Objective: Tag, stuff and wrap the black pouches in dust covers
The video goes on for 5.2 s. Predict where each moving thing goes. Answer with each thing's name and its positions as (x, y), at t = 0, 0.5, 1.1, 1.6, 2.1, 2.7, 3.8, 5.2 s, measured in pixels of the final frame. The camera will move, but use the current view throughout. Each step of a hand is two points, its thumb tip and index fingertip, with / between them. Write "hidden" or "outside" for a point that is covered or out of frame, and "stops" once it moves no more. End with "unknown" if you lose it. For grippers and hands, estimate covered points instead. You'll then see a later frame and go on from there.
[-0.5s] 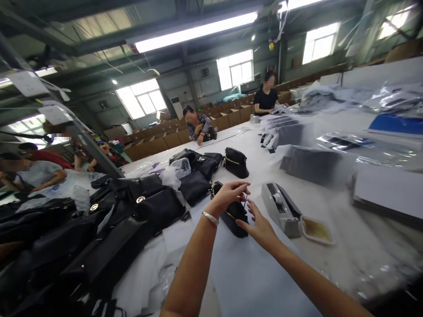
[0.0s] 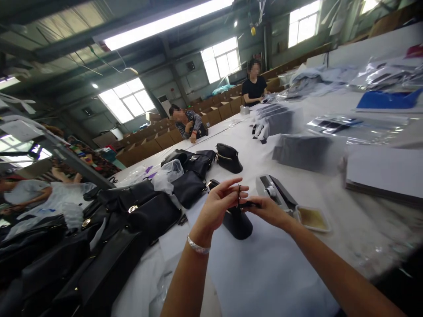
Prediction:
black hang tag with string: (250, 204) (283, 223) (294, 208) (307, 223) (319, 240) (313, 239) (299, 246) (326, 241)
left hand: (239, 190)/(242, 179) (255, 207)/(252, 193) (267, 206)/(264, 196) (264, 193)/(268, 190) (278, 210)/(278, 202) (283, 215)/(285, 204) (288, 196)/(288, 191) (286, 222)/(291, 215)
right hand: (244, 207)/(241, 207) (283, 223)/(277, 214) (299, 207)/(300, 203) (316, 224)/(318, 219) (335, 247)/(334, 241) (324, 244)/(319, 236) (316, 249)/(308, 245) (350, 243)/(347, 237)

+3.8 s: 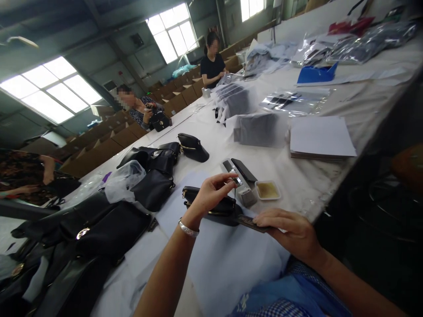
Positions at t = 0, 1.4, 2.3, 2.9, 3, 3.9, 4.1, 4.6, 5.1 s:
black hang tag with string: (254, 225) (277, 211) (266, 215) (255, 237) (253, 236) (261, 203) (252, 202) (260, 208) (263, 208)
left hand: (237, 183)/(240, 176) (240, 207)/(244, 199) (237, 217)/(242, 208) (233, 226)/(243, 223) (235, 226)/(246, 223) (239, 199)/(238, 187) (242, 198)/(241, 188) (241, 201)/(247, 191) (238, 195)/(240, 181)
right hand: (264, 226)/(257, 226) (290, 211)/(288, 205) (269, 214)/(267, 209) (269, 247)/(262, 244) (265, 245)/(258, 242) (264, 205)/(261, 195) (252, 207)/(248, 194) (264, 207)/(261, 204) (267, 206)/(261, 203)

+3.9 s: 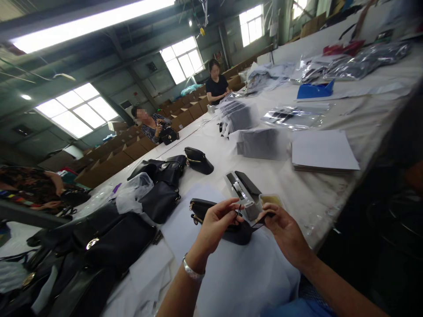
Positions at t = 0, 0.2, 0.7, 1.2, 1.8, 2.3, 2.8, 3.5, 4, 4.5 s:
black hang tag with string: (262, 217) (254, 215) (262, 221) (264, 221) (250, 216) (241, 222) (228, 216) (124, 298) outside hidden
left hand: (240, 211)/(240, 200) (243, 211)/(242, 201) (242, 213)/(249, 204) (240, 208)/(242, 194) (244, 210)/(241, 197) (244, 227)/(258, 208) (222, 205)/(227, 197) unknown
right hand: (266, 218)/(263, 208) (253, 220)/(250, 207) (266, 221)/(264, 217) (269, 220)/(263, 216) (251, 218)/(248, 190) (245, 229)/(239, 198) (254, 223)/(251, 212) (233, 233)/(232, 211) unknown

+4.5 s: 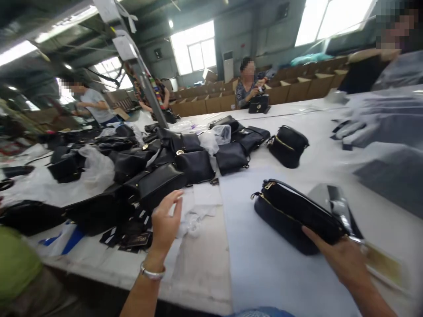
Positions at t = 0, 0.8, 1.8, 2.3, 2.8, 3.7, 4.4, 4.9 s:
black pouch with gold zippers: (299, 217) (288, 229) (278, 231) (279, 230) (284, 231) (285, 230) (287, 229) (289, 229)
left hand: (183, 201)/(184, 192) (239, 240)/(246, 226) (250, 212)/(252, 213) (251, 221)/(250, 218) (253, 221)/(255, 211) (250, 218)/(253, 216) (188, 228)/(189, 224) (152, 231)/(153, 230)
right hand: (309, 231)/(318, 229) (318, 241)/(328, 218) (285, 217)/(292, 206) (275, 220)/(276, 205) (276, 222)/(276, 213) (268, 224)/(264, 204) unknown

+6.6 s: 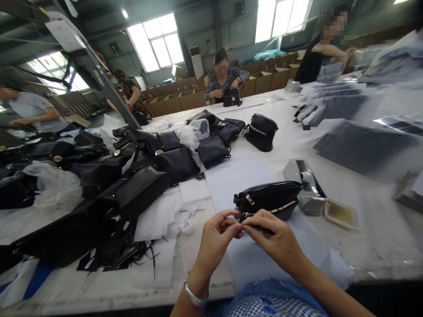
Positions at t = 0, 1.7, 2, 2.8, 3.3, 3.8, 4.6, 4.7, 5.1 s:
black pouch with gold zippers: (271, 201) (273, 198) (275, 194) (276, 189) stops
black hang tag with string: (262, 230) (247, 222) (260, 235) (266, 237) (266, 238) (270, 223) (273, 236) (274, 236) (273, 232)
left hand: (242, 225)/(238, 214) (243, 203)/(245, 200) (247, 203)/(248, 200) (253, 205)/(252, 199) (254, 204)/(253, 201) (242, 202)/(244, 201) (251, 200)/(251, 199) stops
right hand: (246, 227)/(243, 227) (253, 211)/(246, 206) (251, 206)/(248, 203) (260, 205)/(254, 204) (261, 209)/(254, 200) (268, 215)/(263, 204) (258, 203)/(249, 201) (258, 202)/(249, 201) (261, 198)/(254, 200)

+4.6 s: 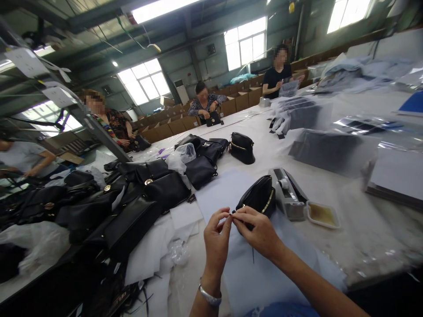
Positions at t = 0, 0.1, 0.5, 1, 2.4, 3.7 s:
black hang tag with string: (253, 251) (253, 250) (251, 247) (259, 246) (243, 238) (253, 251)
left hand: (230, 218)/(231, 217) (230, 218)/(232, 216) (228, 216)/(231, 216) (221, 221)/(224, 211) (232, 231)/(233, 232) (231, 221)/(233, 220)
right hand: (236, 219)/(229, 219) (236, 219)/(229, 219) (238, 214)/(234, 217) (244, 232)/(235, 220) (238, 227)/(231, 225) (235, 223)/(234, 224)

